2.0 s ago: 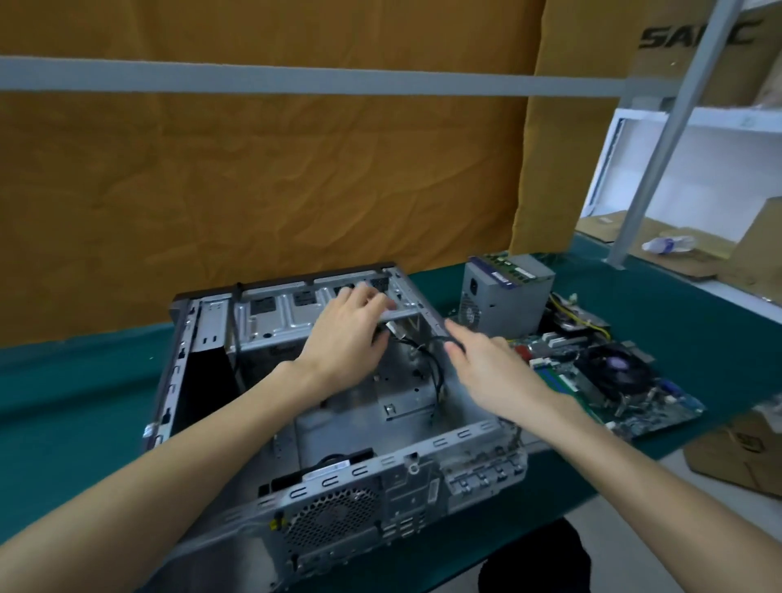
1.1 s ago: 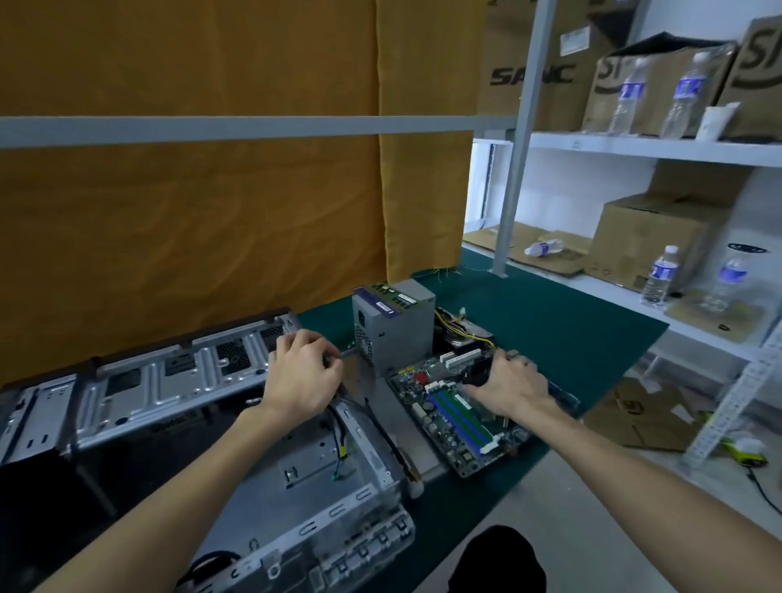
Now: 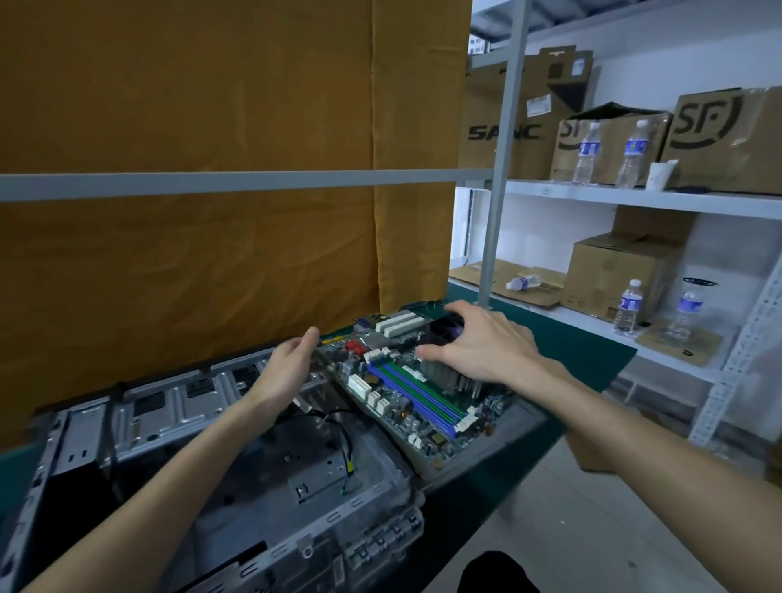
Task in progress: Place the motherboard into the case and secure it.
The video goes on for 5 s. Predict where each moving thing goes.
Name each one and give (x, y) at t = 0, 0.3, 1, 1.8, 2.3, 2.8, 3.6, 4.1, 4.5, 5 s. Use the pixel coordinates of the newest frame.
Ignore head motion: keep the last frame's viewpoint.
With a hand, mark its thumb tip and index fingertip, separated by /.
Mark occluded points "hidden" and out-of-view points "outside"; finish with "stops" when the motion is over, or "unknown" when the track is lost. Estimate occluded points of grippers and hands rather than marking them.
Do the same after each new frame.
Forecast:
green motherboard with CPU cooler: (415, 381) (330, 408) (204, 506) (195, 559) (198, 566) (197, 561) outside outside hidden outside
left hand: (318, 327)/(324, 339) (233, 363)/(240, 368) (290, 465)/(258, 389) (302, 463)/(262, 383) (317, 422)/(274, 387) (318, 421)/(284, 391) (302, 420)/(265, 418) (252, 403)/(248, 398) (213, 476)/(240, 431) (189, 488)/(220, 447)
right hand: (409, 345)/(441, 310) (328, 370)/(359, 328) (250, 396)/(306, 372) outside outside (406, 402)/(423, 419) (346, 463)/(365, 468) (280, 531)/(344, 365) (270, 548)/(301, 448) (337, 432)/(367, 388)

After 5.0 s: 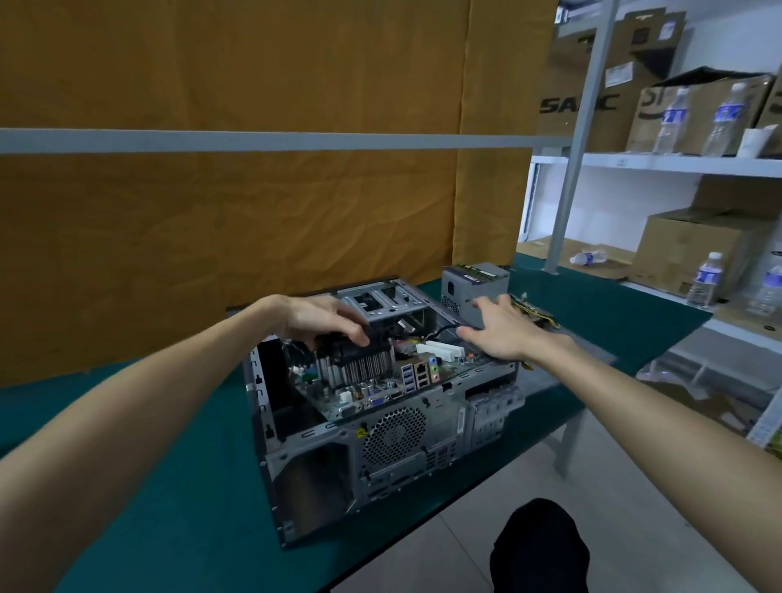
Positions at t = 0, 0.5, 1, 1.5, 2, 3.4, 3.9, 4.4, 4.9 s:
green motherboard with CPU cooler: (379, 373) (381, 362) (367, 381) (346, 353) (346, 353) (336, 353) (334, 354) (328, 350) (349, 341)
open metal computer case: (367, 397) (367, 397) (367, 397) (362, 394) (308, 401) stops
black case cable bundle: (440, 331) (437, 333) (435, 335) (433, 330) (382, 325) (349, 316) stops
black fan cable with white label: hidden hidden hidden hidden hidden hidden hidden (418, 402) (391, 389)
left hand: (368, 344)/(372, 332) (377, 346)/(372, 350) (373, 384)/(374, 349) (346, 338)/(370, 300) (297, 358)/(328, 318) (358, 421)/(355, 376) (348, 417)/(341, 368) (356, 409)/(337, 372) (387, 396)/(369, 361)
right hand: (455, 330)/(473, 305) (457, 329)/(465, 316) (460, 339)/(472, 341) (482, 342)/(483, 343) (427, 317)/(425, 318) (400, 330)/(405, 312) (404, 436)/(419, 418) (402, 368)/(412, 361) (385, 334)/(396, 332)

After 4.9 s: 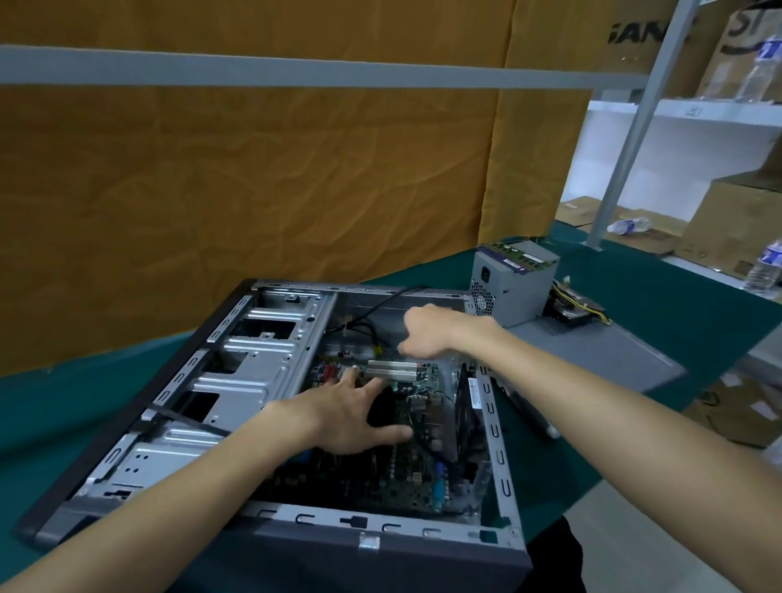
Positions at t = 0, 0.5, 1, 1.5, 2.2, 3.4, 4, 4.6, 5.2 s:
green motherboard with CPU cooler: (373, 434) (369, 418) (367, 417) (366, 418) (379, 416) (393, 414) (390, 421) (389, 414) (368, 418)
left hand: (412, 438)/(387, 376) (402, 428)/(373, 378) (400, 427)/(374, 387) (400, 431)/(377, 390) (406, 416)/(381, 374) (440, 415)/(396, 368) (425, 399)/(380, 409) (432, 441)/(410, 374) (394, 443)/(378, 378)
right hand: (408, 342)/(423, 343) (376, 347)/(385, 343) (369, 343)/(377, 334) (368, 334)/(374, 331) (387, 323)/(389, 328) (461, 323)/(488, 328) (465, 343)/(450, 389) (430, 299)/(461, 276) (412, 341)/(416, 345)

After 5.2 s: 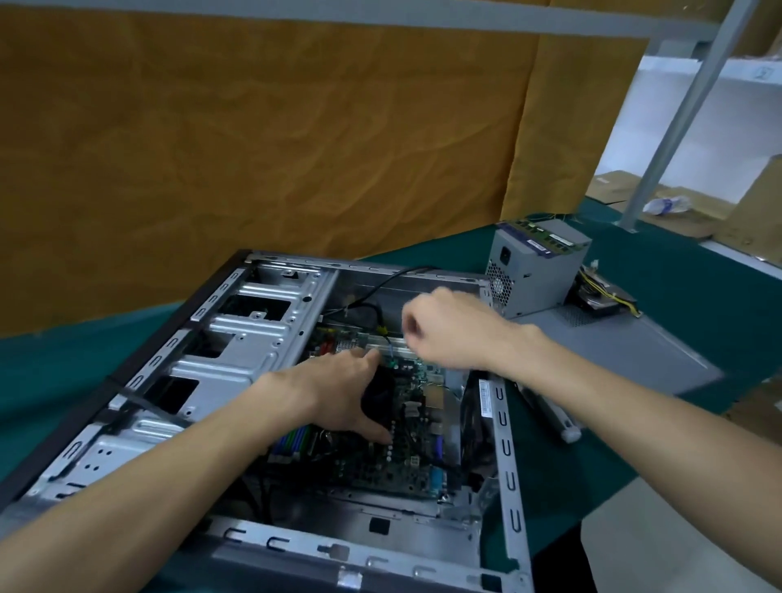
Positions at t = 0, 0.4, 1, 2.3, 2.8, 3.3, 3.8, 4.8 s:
black fan cable with white label: (434, 462) (434, 462) (410, 386) (434, 399) (420, 398) (402, 453) (393, 416) (438, 463)
left hand: (392, 441)/(378, 367) (379, 450)/(374, 378) (404, 408)/(396, 352) (448, 402)/(440, 385) (433, 385)/(434, 375) (409, 413)/(411, 407) (380, 393)/(410, 394) (426, 441)/(426, 450)
right hand: (418, 330)/(422, 335) (411, 412)/(418, 390) (414, 366)/(408, 355) (427, 306)/(419, 309) (428, 303)/(420, 306) (420, 316)/(416, 321) (423, 358)/(445, 360) (443, 330)/(442, 337)

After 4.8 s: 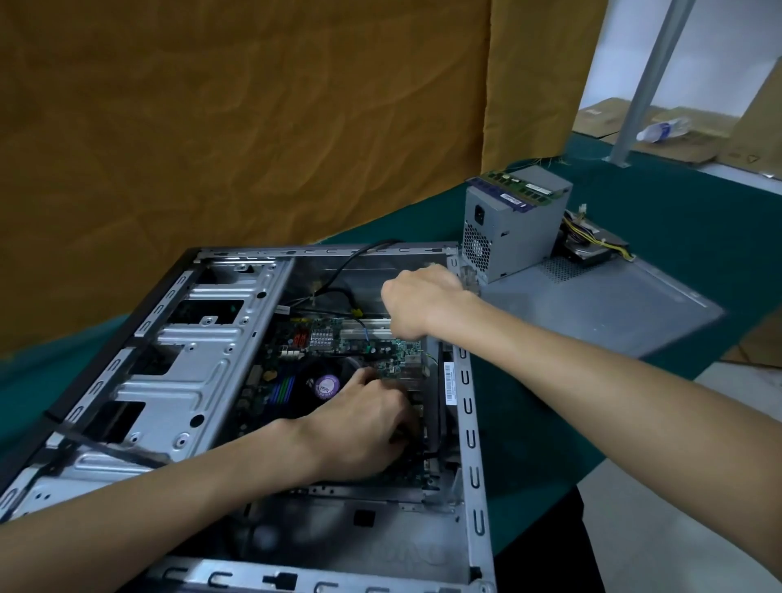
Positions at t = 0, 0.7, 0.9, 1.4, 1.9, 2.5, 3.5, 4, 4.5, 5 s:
black fan cable with white label: (415, 450) (413, 451) (411, 451) (404, 454) (405, 455) (409, 451) (401, 455) (404, 454) (400, 449) (400, 449)
left hand: (401, 429)/(404, 437) (403, 426)/(399, 424) (404, 428)/(390, 430) (408, 425)/(394, 422) (407, 427)/(396, 420) (403, 424)/(407, 412) (404, 426)/(400, 416) (408, 437)/(402, 422) (336, 432)/(359, 343) (360, 435)/(376, 366)
right hand: (412, 308)/(411, 316) (413, 308)/(410, 315) (408, 307)/(410, 315) (408, 309)/(413, 317) (406, 309)/(413, 317) (401, 310)/(409, 315) (398, 306)/(408, 311) (382, 260)/(387, 272) (402, 265)/(418, 235) (430, 290)/(463, 293)

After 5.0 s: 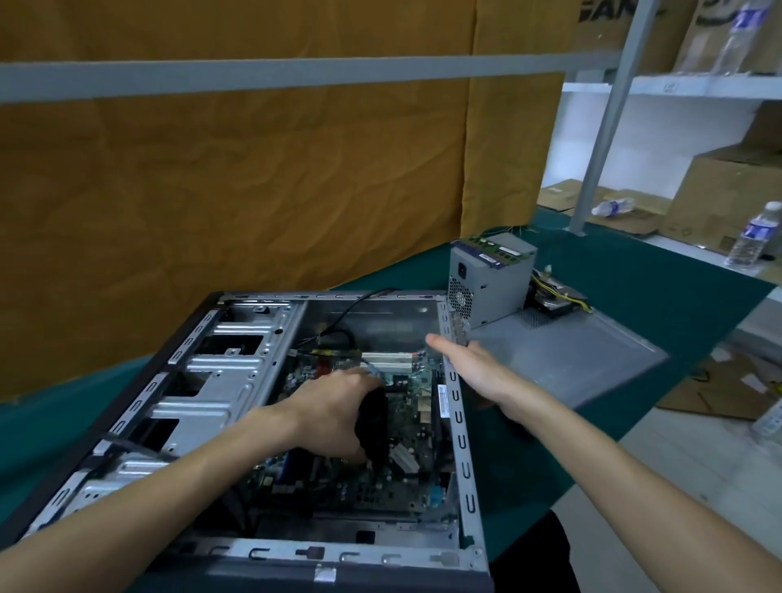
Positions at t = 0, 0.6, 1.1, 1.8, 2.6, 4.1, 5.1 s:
left hand: (364, 455)/(377, 395) (375, 458)/(386, 389) (376, 458)/(387, 389) (377, 455)/(385, 390) (377, 455)/(394, 380) (372, 451)/(368, 405) (393, 453)/(390, 380)
right hand: (425, 327)/(450, 333) (430, 330)/(458, 335) (431, 329)/(451, 335) (343, 348)/(343, 345) (390, 340)/(388, 348) (384, 341)/(389, 325) (442, 289)/(460, 288)

